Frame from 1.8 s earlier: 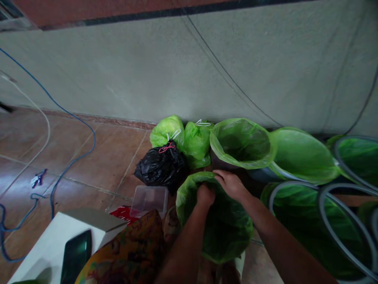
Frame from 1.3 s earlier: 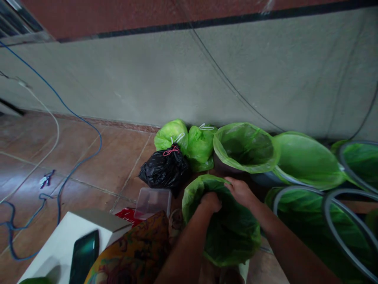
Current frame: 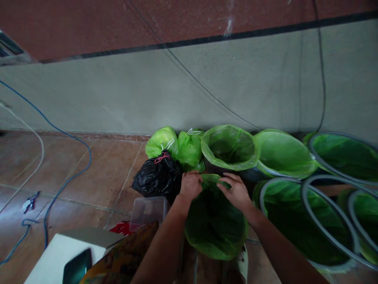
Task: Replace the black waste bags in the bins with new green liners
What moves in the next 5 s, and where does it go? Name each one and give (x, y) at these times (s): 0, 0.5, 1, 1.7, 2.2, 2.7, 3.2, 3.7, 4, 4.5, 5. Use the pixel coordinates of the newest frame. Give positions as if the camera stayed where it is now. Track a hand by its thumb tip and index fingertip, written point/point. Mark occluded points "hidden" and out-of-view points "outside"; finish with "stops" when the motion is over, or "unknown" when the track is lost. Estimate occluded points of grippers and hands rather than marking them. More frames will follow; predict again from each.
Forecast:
waste bin with green liner: (216, 216) (215, 217) (207, 209) (204, 207) (205, 207) (200, 202) (203, 204) (203, 205) (201, 201) (201, 203) (202, 205)
left hand: (198, 182)/(202, 181) (207, 180)/(205, 178) (197, 179)/(196, 161) unknown
right hand: (221, 183)/(220, 180) (219, 182)/(220, 183) (229, 190)/(231, 194) (217, 175)/(217, 174) (217, 180)/(219, 182) (228, 198)/(229, 201) (217, 171)/(215, 176) (217, 180)/(218, 181) (224, 187)/(224, 189) (230, 180)/(228, 181) (217, 178)/(216, 178)

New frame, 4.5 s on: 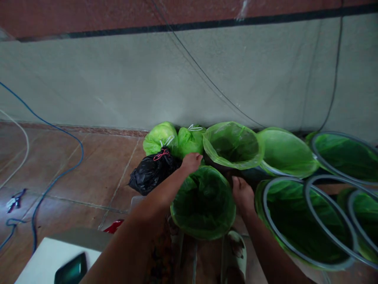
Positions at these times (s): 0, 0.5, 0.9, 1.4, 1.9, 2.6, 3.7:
left hand: (202, 157)/(200, 163) (202, 172)/(202, 170) (193, 180)/(195, 169) (215, 167)/(210, 170) unknown
right hand: (234, 179)/(231, 180) (219, 177)/(218, 177) (221, 183)/(221, 181) (221, 183)/(221, 180) (215, 181)/(221, 173) (227, 187)/(228, 189) (218, 169)/(216, 169)

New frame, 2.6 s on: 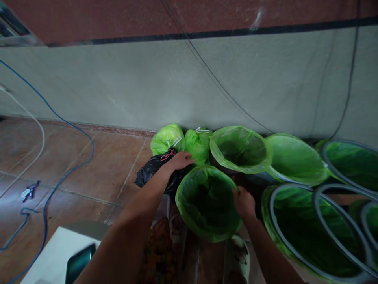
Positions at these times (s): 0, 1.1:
left hand: (195, 162)/(193, 161) (205, 162)/(201, 167)
right hand: (233, 190)/(234, 193) (225, 172)/(223, 172)

